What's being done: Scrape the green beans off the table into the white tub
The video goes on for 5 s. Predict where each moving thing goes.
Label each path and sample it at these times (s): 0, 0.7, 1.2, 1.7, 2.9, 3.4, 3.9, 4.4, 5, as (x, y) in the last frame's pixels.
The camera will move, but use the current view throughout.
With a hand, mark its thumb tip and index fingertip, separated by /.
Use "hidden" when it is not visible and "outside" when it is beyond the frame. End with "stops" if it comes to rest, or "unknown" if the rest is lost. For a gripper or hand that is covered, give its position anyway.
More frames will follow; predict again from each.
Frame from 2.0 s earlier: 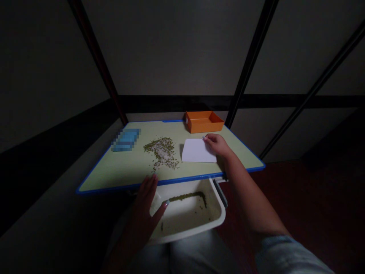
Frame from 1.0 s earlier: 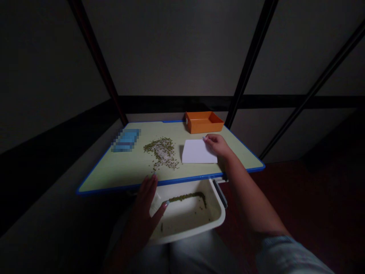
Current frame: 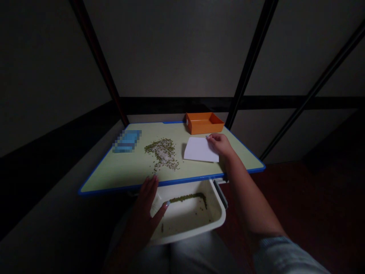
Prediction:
white plastic scraper: (201, 149) (200, 151) (198, 152) (196, 153) (192, 156) (194, 155) (194, 159) (195, 153) (199, 159)
right hand: (204, 136)/(209, 142) (203, 137)/(208, 143) (202, 139)/(205, 145) (200, 141)/(204, 147) (198, 151)/(204, 148) (200, 148)/(203, 147) (200, 152)/(206, 150) (200, 147)/(208, 145) (201, 148)/(205, 150)

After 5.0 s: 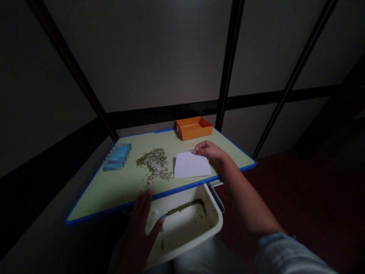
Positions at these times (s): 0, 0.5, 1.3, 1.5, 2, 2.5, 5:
white plastic scraper: (192, 165) (191, 162) (192, 153) (194, 153) (166, 162) (165, 166) (200, 135)
right hand: (192, 154)/(196, 156) (192, 152)/(199, 154) (201, 148)/(200, 147) (199, 156)/(201, 157) (176, 173)/(173, 169) (173, 180)/(169, 176) (206, 140)/(204, 135)

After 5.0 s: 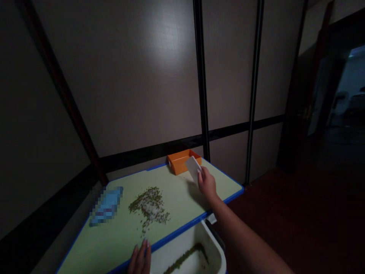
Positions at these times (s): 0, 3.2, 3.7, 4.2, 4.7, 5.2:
white plastic scraper: (193, 169) (187, 177) (182, 178) (168, 176) (170, 181) (171, 182)
right hand: (199, 172)/(197, 168) (192, 172)/(191, 168) (187, 172)/(186, 170) (173, 172)/(173, 172) (176, 177)/(175, 178) (176, 177)/(176, 176)

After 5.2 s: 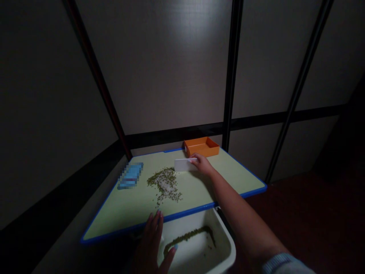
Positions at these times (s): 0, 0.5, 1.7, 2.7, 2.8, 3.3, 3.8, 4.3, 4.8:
white plastic scraper: (184, 164) (185, 166) (188, 166) (189, 167) (189, 167) (190, 170) (191, 172) stops
left hand: (165, 243)/(163, 219) (167, 242)/(163, 218) (169, 244)/(163, 217) stops

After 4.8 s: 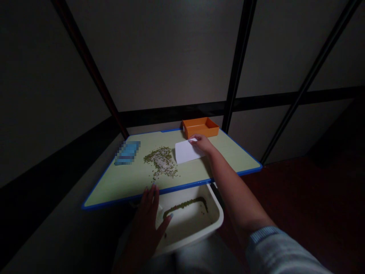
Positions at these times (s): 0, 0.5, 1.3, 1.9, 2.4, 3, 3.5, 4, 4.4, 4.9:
white plastic scraper: (188, 151) (184, 154) (184, 154) (185, 157) (187, 156) (186, 156) (187, 158) (188, 160) (189, 162) (189, 168)
right hand: (188, 142)/(190, 141) (184, 144)/(186, 143) (183, 144)/(186, 143) (183, 147)/(186, 145) (185, 145)/(188, 144) (184, 146)/(187, 144) (184, 148)/(188, 146) (185, 151)/(189, 148) (187, 154)/(190, 150) (189, 160)/(192, 154)

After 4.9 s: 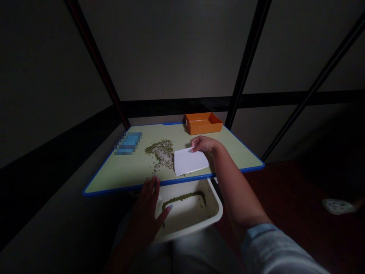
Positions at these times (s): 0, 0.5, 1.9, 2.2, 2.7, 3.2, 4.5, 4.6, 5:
white plastic scraper: (190, 161) (190, 164) (187, 167) (186, 167) (188, 167) (183, 137) (188, 151) stops
right hand: (190, 153)/(194, 148) (191, 156)/(195, 151) (188, 160)/(190, 155) (189, 161)/(189, 158) (189, 161)/(189, 158) (190, 133)/(193, 134) (185, 140)/(193, 140) stops

